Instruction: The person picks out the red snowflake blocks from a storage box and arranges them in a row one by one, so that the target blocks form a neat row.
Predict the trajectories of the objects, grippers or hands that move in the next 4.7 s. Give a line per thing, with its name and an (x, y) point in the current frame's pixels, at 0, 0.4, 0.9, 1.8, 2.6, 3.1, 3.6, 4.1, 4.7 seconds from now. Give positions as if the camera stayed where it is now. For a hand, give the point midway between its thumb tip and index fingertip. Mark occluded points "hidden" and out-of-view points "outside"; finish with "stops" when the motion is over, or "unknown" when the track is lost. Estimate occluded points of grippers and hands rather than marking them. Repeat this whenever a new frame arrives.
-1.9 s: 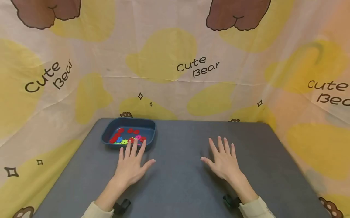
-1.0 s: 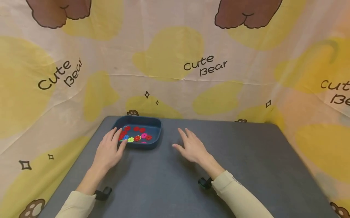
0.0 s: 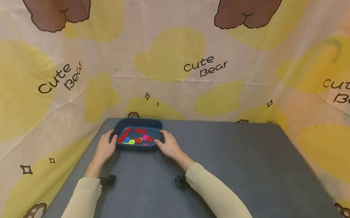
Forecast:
blue plastic storage box: (138, 134) (138, 134) (141, 135) (156, 137) (168, 145) (171, 152) stops
red snowflake block: (150, 139) (150, 140) (154, 140) (168, 142) (181, 151) (183, 157) stops
red snowflake block: (138, 140) (138, 141) (142, 142) (157, 144) (168, 153) (170, 158) stops
red snowflake block: (143, 132) (144, 132) (146, 134) (160, 135) (172, 143) (173, 147) stops
left hand: (112, 132) (112, 133) (114, 136) (129, 138) (141, 148) (143, 155) (143, 153) (144, 151) (144, 150)
right hand: (155, 135) (155, 135) (160, 136) (178, 138) (191, 147) (194, 154) (196, 148) (181, 147) (174, 151)

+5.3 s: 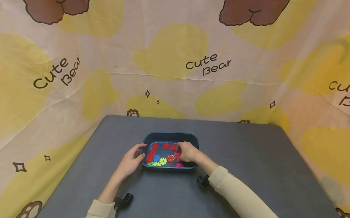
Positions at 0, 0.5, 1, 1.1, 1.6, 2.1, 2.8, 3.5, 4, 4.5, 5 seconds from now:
red snowflake block: (178, 155) (174, 154) (174, 153) (174, 152) (189, 146) (204, 140) (204, 147) stops
right hand: (175, 157) (171, 156) (171, 154) (172, 154) (185, 147) (201, 141) (202, 147) (203, 141) (195, 139) (178, 146) (167, 154)

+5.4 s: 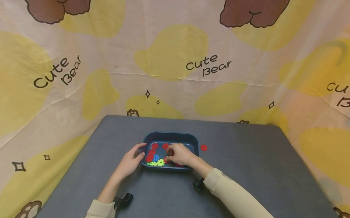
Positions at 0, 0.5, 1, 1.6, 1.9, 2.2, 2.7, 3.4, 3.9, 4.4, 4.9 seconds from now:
red snowflake block: (167, 159) (167, 159) (168, 157) (169, 155) (172, 154) (178, 151) (191, 144) (208, 144) (211, 147) stops
right hand: (163, 158) (163, 160) (164, 159) (165, 158) (168, 157) (174, 153) (188, 146) (205, 144) (208, 147) (209, 147) (206, 142)

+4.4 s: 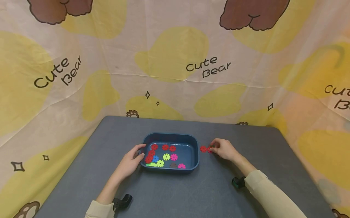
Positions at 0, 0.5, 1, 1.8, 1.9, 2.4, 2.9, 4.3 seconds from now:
right hand: (208, 148) (206, 143) (195, 141) (176, 143) (174, 143) (169, 146) (168, 149) (168, 152)

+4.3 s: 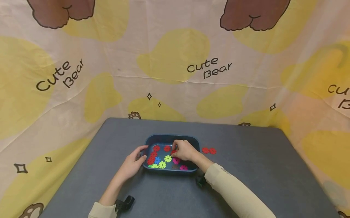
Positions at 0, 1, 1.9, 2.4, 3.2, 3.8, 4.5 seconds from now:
red snowflake block: (174, 152) (183, 148) (209, 143) (219, 148) (219, 151) stops
right hand: (170, 154) (179, 149) (206, 144) (215, 147) (218, 149) (218, 147) (202, 144)

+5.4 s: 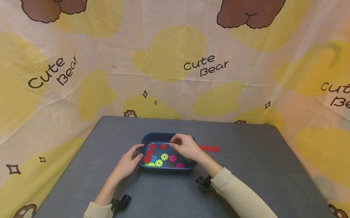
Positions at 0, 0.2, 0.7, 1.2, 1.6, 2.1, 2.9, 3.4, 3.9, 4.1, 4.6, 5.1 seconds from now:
red snowflake block: (148, 156) (148, 156) (148, 156) (148, 156) (149, 157) (150, 155) (157, 153) (166, 151) (179, 148) (185, 147) (202, 145) (216, 146)
right hand: (168, 145) (162, 148) (151, 153) (145, 157) (143, 160) (147, 159) (155, 153) (165, 151) (177, 148) (183, 147) (201, 145) (216, 145)

